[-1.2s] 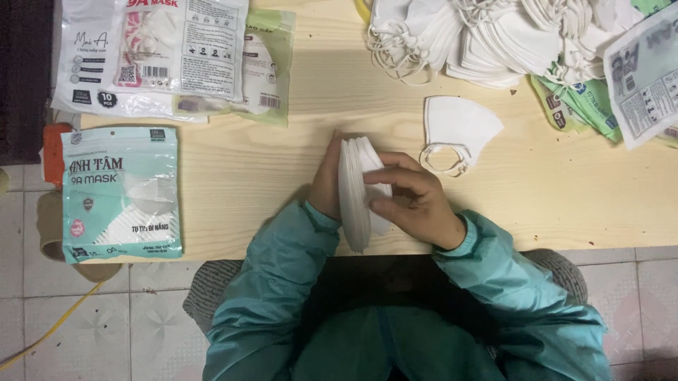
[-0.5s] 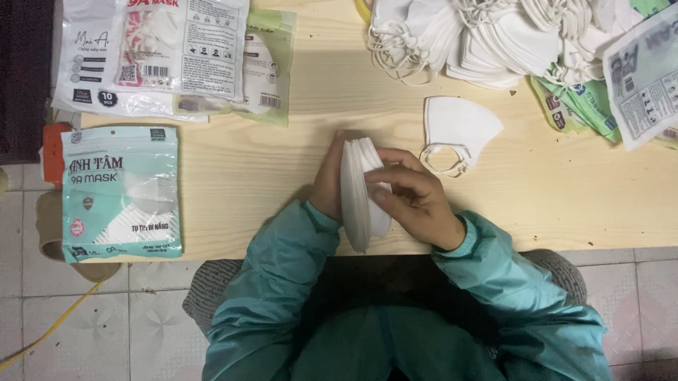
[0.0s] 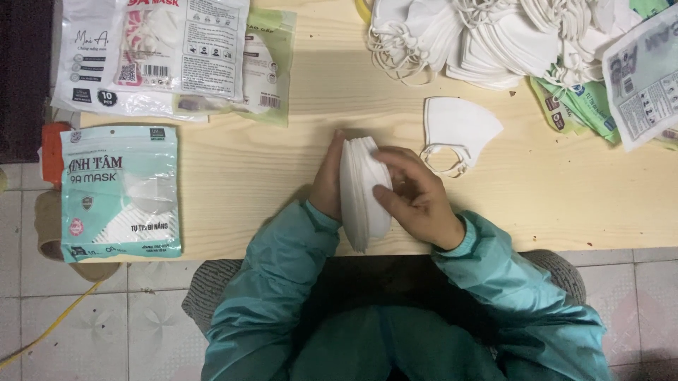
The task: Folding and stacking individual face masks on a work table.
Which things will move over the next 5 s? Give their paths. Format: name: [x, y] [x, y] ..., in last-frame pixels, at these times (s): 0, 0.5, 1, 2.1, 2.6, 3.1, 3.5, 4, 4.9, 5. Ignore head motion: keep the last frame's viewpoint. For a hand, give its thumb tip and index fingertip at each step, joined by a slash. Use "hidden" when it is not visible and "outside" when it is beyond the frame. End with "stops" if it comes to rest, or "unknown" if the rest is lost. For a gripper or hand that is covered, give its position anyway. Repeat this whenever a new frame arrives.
right hand: [378, 189]/[374, 157] [369, 201]/[367, 174] [379, 190]/[368, 174] [369, 206]/[370, 173] [375, 197]/[371, 172] [373, 200]/[372, 173] [374, 199]/[372, 174] [369, 195]/[363, 175] [372, 200]/[366, 184] [367, 207]/[366, 183]

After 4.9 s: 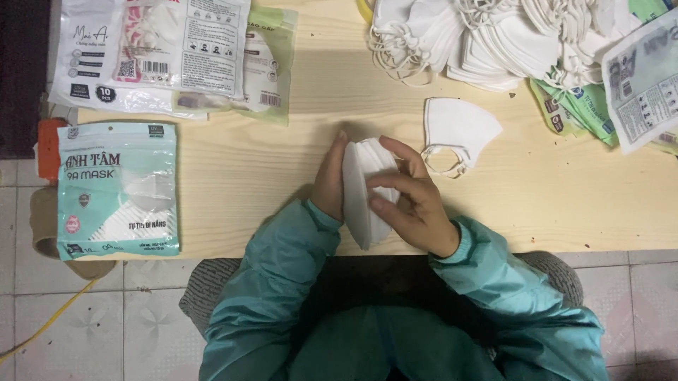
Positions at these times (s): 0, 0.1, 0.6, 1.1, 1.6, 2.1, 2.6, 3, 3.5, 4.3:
stack of white folded face masks: [368, 190] [368, 191] [368, 191] [368, 191] [371, 188] [381, 162] [362, 181] [274, 172] [194, 176] [250, 245]
white 9A mask packaging bag: [647, 83] [647, 83] [647, 83] [647, 83] [647, 83] [647, 83] [647, 83] [647, 83] [581, 32] [361, 217]
left hand: [339, 135]/[373, 149] [341, 134]/[371, 147] [348, 129]/[395, 143] [343, 137]/[371, 146] [353, 145]/[361, 154] [371, 190]/[374, 145] [366, 184]/[352, 155] [289, 191]/[268, 166] [233, 196]/[199, 182] [270, 268]/[234, 239]
right hand: [373, 200]/[367, 184] [367, 206]/[367, 183] [378, 191]/[367, 171] [366, 206]/[368, 170] [375, 187]/[384, 141] [405, 180]/[415, 145] [370, 195]/[372, 157] [462, 93]/[480, 72] [484, 96]/[511, 62] [329, 285]/[311, 238]

